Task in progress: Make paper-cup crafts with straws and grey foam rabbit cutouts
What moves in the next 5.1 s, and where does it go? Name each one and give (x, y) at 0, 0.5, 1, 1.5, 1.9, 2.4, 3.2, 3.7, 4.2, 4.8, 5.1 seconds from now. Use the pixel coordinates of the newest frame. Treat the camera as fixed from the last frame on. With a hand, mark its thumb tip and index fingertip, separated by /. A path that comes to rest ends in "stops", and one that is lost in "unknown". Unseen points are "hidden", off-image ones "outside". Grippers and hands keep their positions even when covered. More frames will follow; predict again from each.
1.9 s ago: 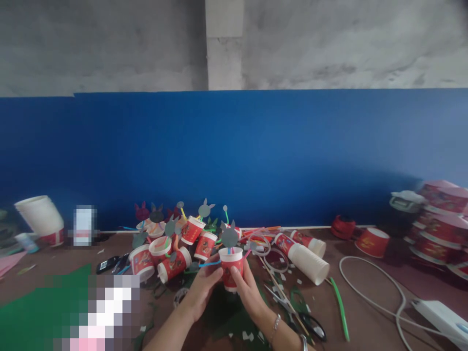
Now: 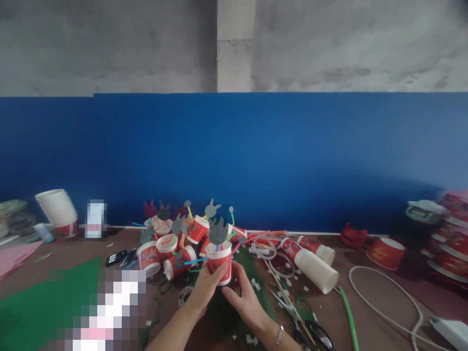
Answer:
red paper cup with grey rabbit cutout and straw arms: (219, 263) (227, 266) (228, 272) (230, 273) (227, 266) (218, 263) (228, 263) (225, 265) (224, 268) (222, 270) (221, 272)
left hand: (226, 263)/(223, 257) (238, 283)/(232, 253) (237, 288)/(234, 262) (237, 287)/(235, 263) (235, 277)/(232, 258) (227, 264)/(229, 262) (211, 253)/(213, 245) (206, 252)/(205, 247) (211, 251)/(215, 250) (207, 247)/(208, 248) (206, 249)/(208, 249)
right hand: (226, 287)/(226, 263) (235, 293)/(222, 272) (236, 287)/(228, 278) (237, 286)/(233, 281) (234, 286)/(226, 268) (231, 277)/(234, 263) (230, 277)/(234, 259) (228, 282)/(230, 260) (225, 286)/(227, 262) (226, 289)/(226, 265) (225, 292)/(225, 266)

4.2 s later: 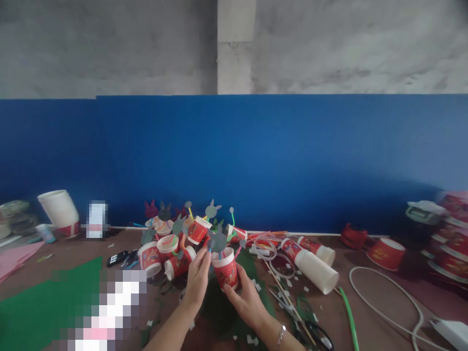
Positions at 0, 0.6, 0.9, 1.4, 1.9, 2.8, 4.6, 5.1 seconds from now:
red paper cup with grey rabbit cutout and straw arms: (224, 268) (222, 270) (221, 272) (222, 269) (187, 233) (180, 234) stops
stack of nested paper cups: (312, 266) (312, 266) (312, 266) (312, 266) (312, 266) (312, 266) (264, 294) (266, 284)
plain red paper cup: (290, 250) (290, 250) (290, 250) (290, 250) (290, 250) (290, 250) (241, 292) (232, 281)
left hand: (212, 252)/(215, 251) (207, 248)/(209, 248) (207, 249)/(209, 250) (210, 248)/(210, 240) (179, 253)/(177, 240) (179, 252)/(171, 239) (241, 299)/(241, 266) (235, 294)/(233, 262)
right hand: (226, 286)/(227, 263) (226, 290)/(226, 265) (226, 293)/(225, 266) (222, 287)/(224, 270) (185, 245)/(195, 235) (179, 242)/(195, 234) (258, 311)/(246, 284) (274, 298)/(264, 278)

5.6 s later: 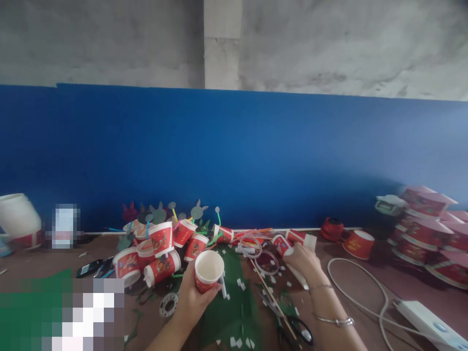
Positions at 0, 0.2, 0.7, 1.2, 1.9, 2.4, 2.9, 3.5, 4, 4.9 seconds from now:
plain red paper cup: (208, 272) (207, 271) (207, 272) (212, 277) (205, 277) (208, 276) (210, 276) (211, 280) (211, 283) (210, 286)
black-handled scissors: (287, 321) (287, 321) (287, 321) (260, 321) (227, 320) (234, 314) (233, 315) (236, 316) (235, 320) (244, 316)
left hand: (216, 281)/(205, 258) (216, 281)/(204, 256) (211, 276)/(196, 249) (216, 275)/(204, 250) (211, 278)/(207, 257) (209, 277)/(210, 279) (210, 279)/(211, 279) (208, 279)/(212, 266) (209, 280)/(210, 283) (211, 280)/(214, 282)
right hand: (287, 258)/(293, 251) (285, 252)/(290, 245) (269, 306)/(261, 291) (259, 274)/(256, 265) (222, 294)/(221, 290) (224, 292)/(224, 298) (223, 293)/(225, 298) (224, 291)/(225, 297) (222, 292)/(223, 299) (224, 292)/(230, 298)

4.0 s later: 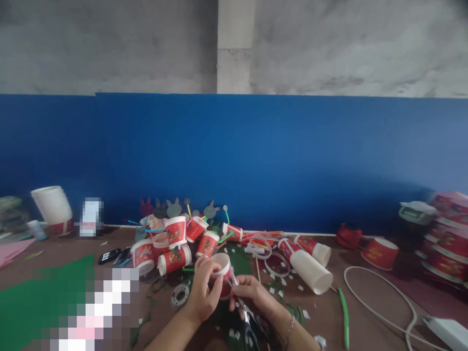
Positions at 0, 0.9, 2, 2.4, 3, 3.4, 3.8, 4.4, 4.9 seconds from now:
black-handled scissors: (244, 312) (253, 308) (251, 319) (253, 307) (254, 305) (251, 324) (250, 319) (252, 318) (255, 304)

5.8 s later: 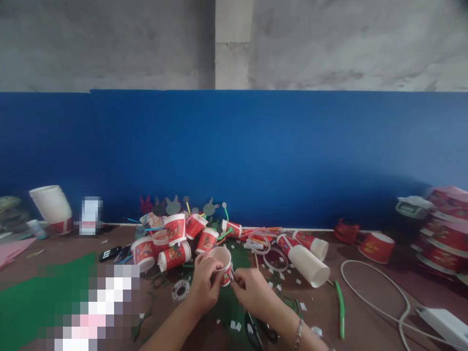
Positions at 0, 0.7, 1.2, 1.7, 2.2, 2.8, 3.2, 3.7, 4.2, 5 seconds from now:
plain red paper cup: (221, 265) (221, 266) (221, 266) (221, 265) (220, 266) (220, 265) (223, 267) (221, 268) (221, 262) (216, 256)
black-handled scissors: (253, 318) (254, 319) (252, 318) (251, 309) (255, 297) (256, 298) (257, 318) (253, 298) (246, 311) (258, 307)
right hand: (232, 283)/(240, 290) (233, 284)/(239, 293) (232, 283)/(239, 292) (230, 281)/(237, 291) (232, 274)/(238, 288) (231, 274)/(238, 287) (235, 284)/(240, 293) (229, 271)/(229, 281) (229, 276)/(237, 282) (231, 273)/(232, 283)

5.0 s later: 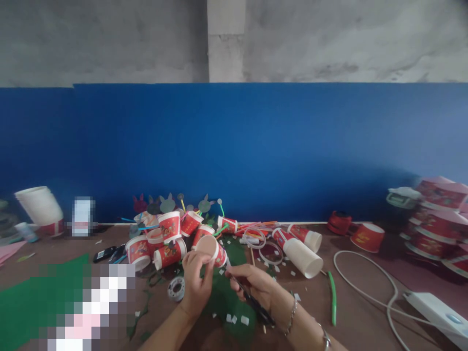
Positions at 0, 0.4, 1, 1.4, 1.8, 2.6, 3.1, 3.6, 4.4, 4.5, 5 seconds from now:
plain red paper cup: (211, 253) (220, 261) (217, 270) (220, 270) (219, 264) (227, 260) (226, 258) stops
black-handled scissors: (253, 299) (265, 290) (260, 310) (267, 302) (263, 306) (261, 307) (256, 289) (240, 264) (260, 291) (260, 291) (254, 293)
left hand: (211, 262)/(212, 265) (207, 258)/(211, 255) (221, 262)/(211, 241) (229, 273)/(211, 240) (229, 274)/(208, 239) (226, 270)/(219, 249) (241, 299)/(242, 298) (227, 274)/(227, 285) (223, 267)/(225, 268) stops
right hand: (226, 268)/(227, 278) (231, 257)/(239, 267) (225, 276)/(229, 274) (231, 263)/(230, 263) (232, 270)/(226, 262) (232, 267)/(228, 258) (252, 246)/(239, 248) (235, 262)/(233, 260) (246, 282)/(254, 293) (244, 282)/(252, 293) (240, 283)/(248, 294)

